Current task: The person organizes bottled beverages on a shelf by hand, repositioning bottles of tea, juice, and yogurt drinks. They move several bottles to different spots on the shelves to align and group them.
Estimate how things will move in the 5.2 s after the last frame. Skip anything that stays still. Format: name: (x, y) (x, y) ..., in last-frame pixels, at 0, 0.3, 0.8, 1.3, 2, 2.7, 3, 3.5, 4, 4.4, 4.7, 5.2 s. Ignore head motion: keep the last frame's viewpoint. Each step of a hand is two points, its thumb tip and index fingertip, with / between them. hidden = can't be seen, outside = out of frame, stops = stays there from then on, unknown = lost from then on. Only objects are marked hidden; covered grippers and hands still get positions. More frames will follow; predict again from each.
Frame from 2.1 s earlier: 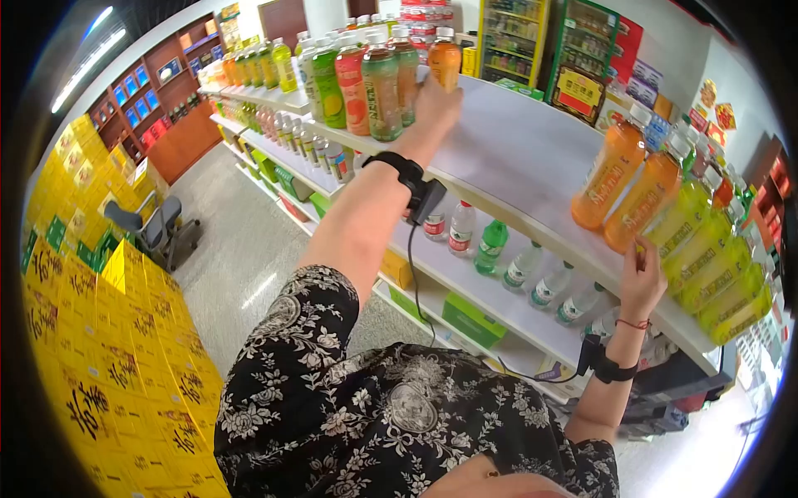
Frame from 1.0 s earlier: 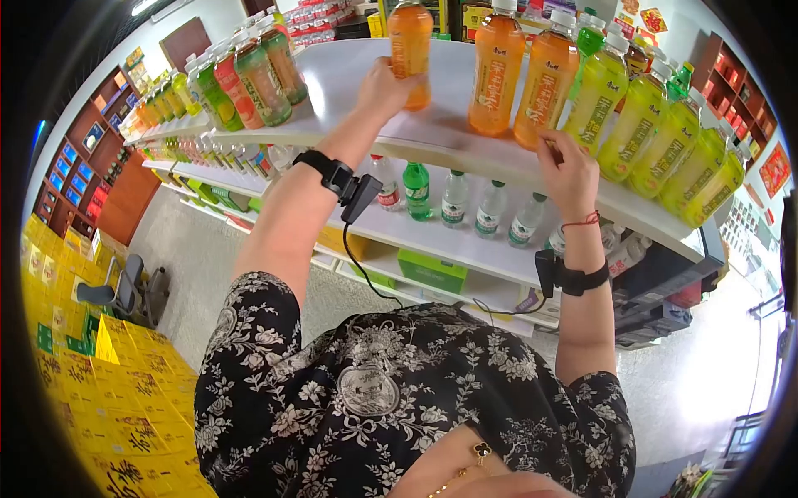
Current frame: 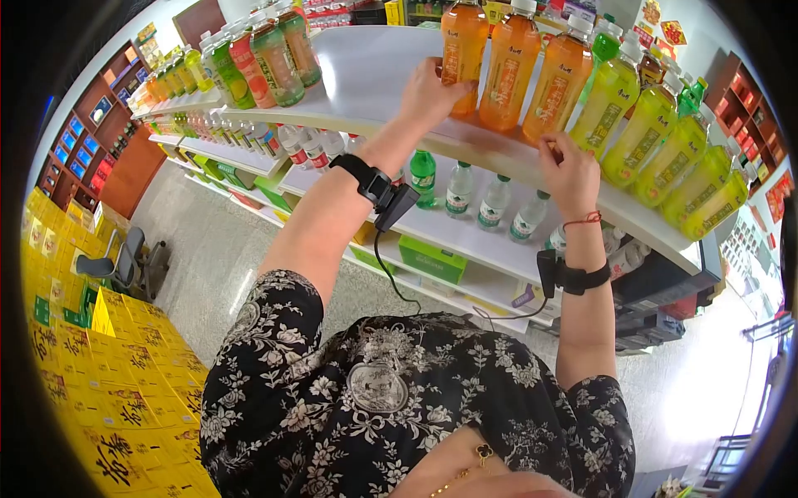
orange tea bottle: (463, 52) (464, 57) (467, 63) stops
left hand: (473, 85)/(443, 67) (474, 86)/(441, 66) (509, 140)/(494, 122) (514, 123)/(483, 98) (512, 123)/(479, 108) (513, 126)/(483, 111) (546, 144)/(522, 117) (554, 145)/(522, 125) (555, 147)/(521, 124) (558, 142)/(528, 116) (585, 167)/(569, 150) (593, 159)/(571, 149)
right hand: (543, 145)/(547, 143) (543, 147)/(547, 144) (566, 168)/(569, 162) (586, 181)/(587, 183) (585, 181)/(588, 184) (586, 181)/(589, 185) (585, 182)/(588, 186) (586, 181)/(589, 184) (587, 181)/(589, 185) (591, 183)/(593, 184) (608, 183)/(611, 176) (599, 180)/(605, 164)

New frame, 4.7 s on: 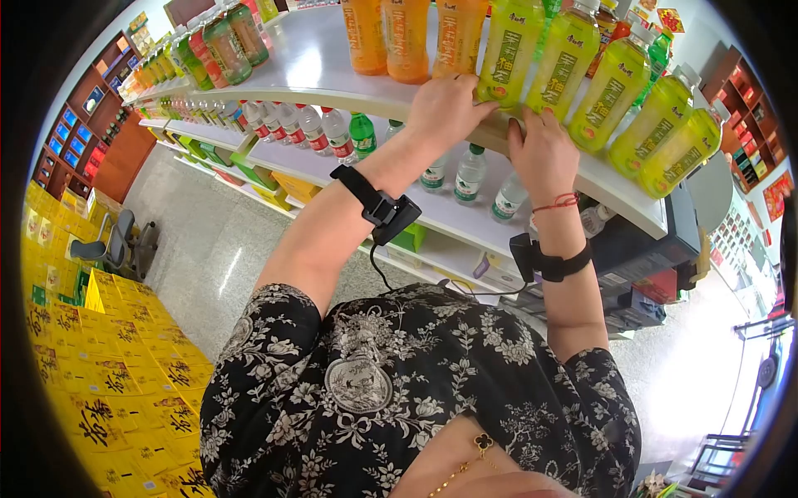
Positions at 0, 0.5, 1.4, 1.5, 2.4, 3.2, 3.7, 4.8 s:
left hand: (494, 106)/(475, 91) (502, 97)/(480, 90) (498, 100)/(485, 86) (494, 94)/(479, 75) (526, 116)/(520, 110) (526, 116)/(522, 105) (523, 113)/(521, 103) (519, 115)/(516, 107)
right hand: (519, 119)/(525, 113) (512, 118)/(521, 103) (513, 118)/(522, 104) (518, 120)/(526, 106) (567, 154)/(570, 140) (559, 148)/(568, 131) (557, 144)/(568, 129) (554, 143)/(567, 127)

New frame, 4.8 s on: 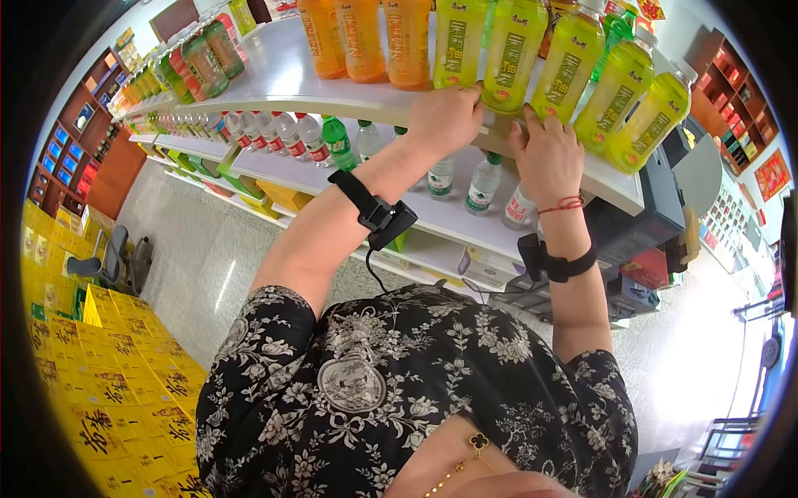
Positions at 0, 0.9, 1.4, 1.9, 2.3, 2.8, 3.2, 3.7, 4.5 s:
left hand: (478, 103)/(476, 96) (413, 90)/(413, 82) (376, 78)/(372, 60) (397, 81)/(389, 60) (400, 83)/(385, 76) (403, 82)/(392, 64) (402, 81)/(388, 71) (363, 64)/(353, 51) (358, 75)/(348, 70)
right hand: (516, 127)/(530, 110) (518, 127)/(529, 108) (463, 122)/(465, 98) (420, 98)/(435, 75) (422, 98)/(438, 78) (420, 98)/(434, 79) (420, 97)/(432, 76) (420, 98)/(426, 75) (377, 90)/(385, 74)

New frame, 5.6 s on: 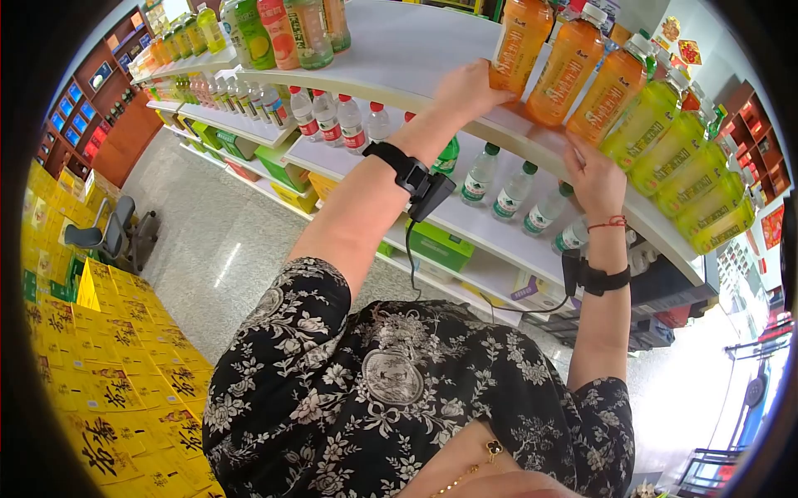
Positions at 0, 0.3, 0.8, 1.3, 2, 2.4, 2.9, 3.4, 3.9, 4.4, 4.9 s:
green jasmine tea bottle: (309, 31) (309, 31) (309, 31) (309, 31) (309, 18) (359, 18) (443, 26) (446, 23) (451, 30) (463, 28) (463, 28)
green and amber tea bottle: (335, 22) (335, 22) (335, 22) (335, 22) (335, 22) (335, 22) (330, 5) (337, 7) (376, 12) (417, 14) (420, 14)
left hand: (515, 96)/(488, 77) (516, 96)/(489, 77) (511, 97)/(485, 76) (513, 104)/(487, 79) (289, 58)/(285, 39) (306, 48)/(303, 27) (345, 34)/(313, 19) (349, 29)/(320, 25) (386, 34)/(361, 31) (425, 45)/(394, 33) (423, 53)/(395, 31)
right hand: (569, 149)/(571, 135) (570, 148)/(570, 135) (570, 150)/(570, 135) (563, 145)/(559, 125) (293, 49)/(329, 29) (344, 45)/(378, 33) (416, 52)/(458, 47) (420, 69)/(458, 63) (428, 78)/(465, 78) (442, 78)/(472, 82) (446, 78)/(473, 82)

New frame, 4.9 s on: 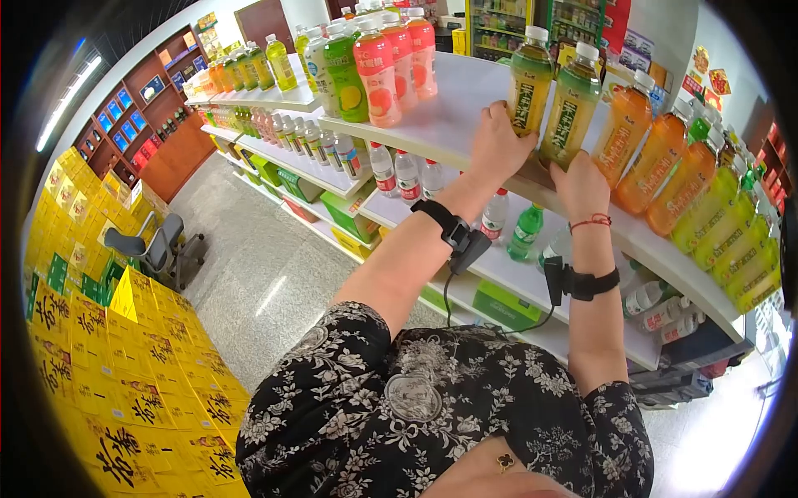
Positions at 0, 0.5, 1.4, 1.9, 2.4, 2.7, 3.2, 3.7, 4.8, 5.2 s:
left hand: (533, 136)/(503, 107) (529, 137)/(504, 104) (531, 137)/(504, 106) (533, 135)/(507, 106) (530, 135)/(506, 107) (529, 137)/(503, 107) (531, 137)/(505, 108) (528, 137)/(505, 108) (366, 107)/(352, 94) (327, 111)/(316, 93)
right hand: (553, 164)/(575, 169) (556, 163)/(580, 170) (556, 164)/(581, 170) (556, 164)/(580, 170) (557, 164)/(580, 171) (556, 163)/(580, 169) (557, 163)/(579, 168) (555, 162)/(580, 170) (478, 140)/(492, 119) (381, 112)/(411, 89)

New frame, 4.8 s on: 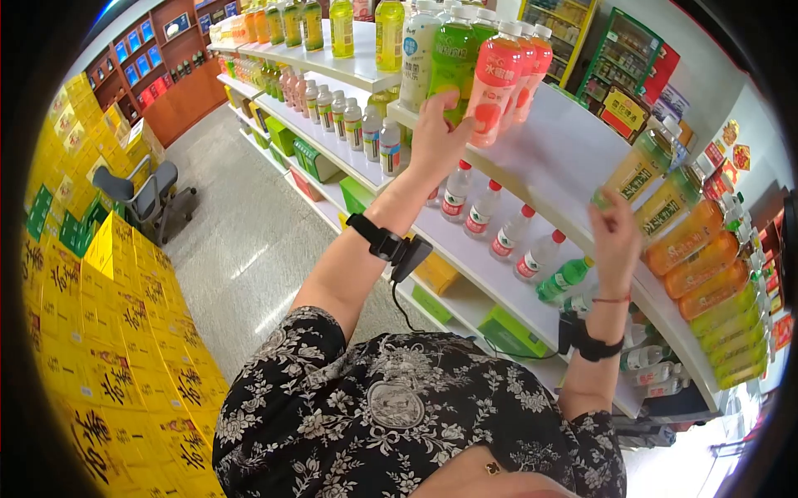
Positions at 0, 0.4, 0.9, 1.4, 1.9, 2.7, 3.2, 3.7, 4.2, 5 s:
pink peach drink bottle: (493, 88) (493, 86) (536, 106) (592, 139) (599, 141) stops
pink peach drink bottle: (517, 80) (517, 80) (517, 80) (508, 79) (513, 78) (557, 110) stops
pink peach drink bottle: (534, 75) (534, 75) (534, 75) (534, 75) (534, 75) (534, 75) (534, 75) (529, 68) (527, 70) (522, 89)
left hand: (472, 121)/(455, 98) (414, 105)/(404, 78) (480, 136)/(481, 103) (509, 123)/(489, 84) (514, 116)/(487, 94) (557, 150)/(531, 122) (551, 136)/(526, 111) (533, 96)/(514, 79) (530, 106)/(507, 88) (525, 123)/(505, 105)
right hand: (588, 208)/(605, 190) (479, 129)/(517, 115) (508, 140)/(537, 148) (559, 166)/(586, 181) (563, 172)/(588, 186) stops

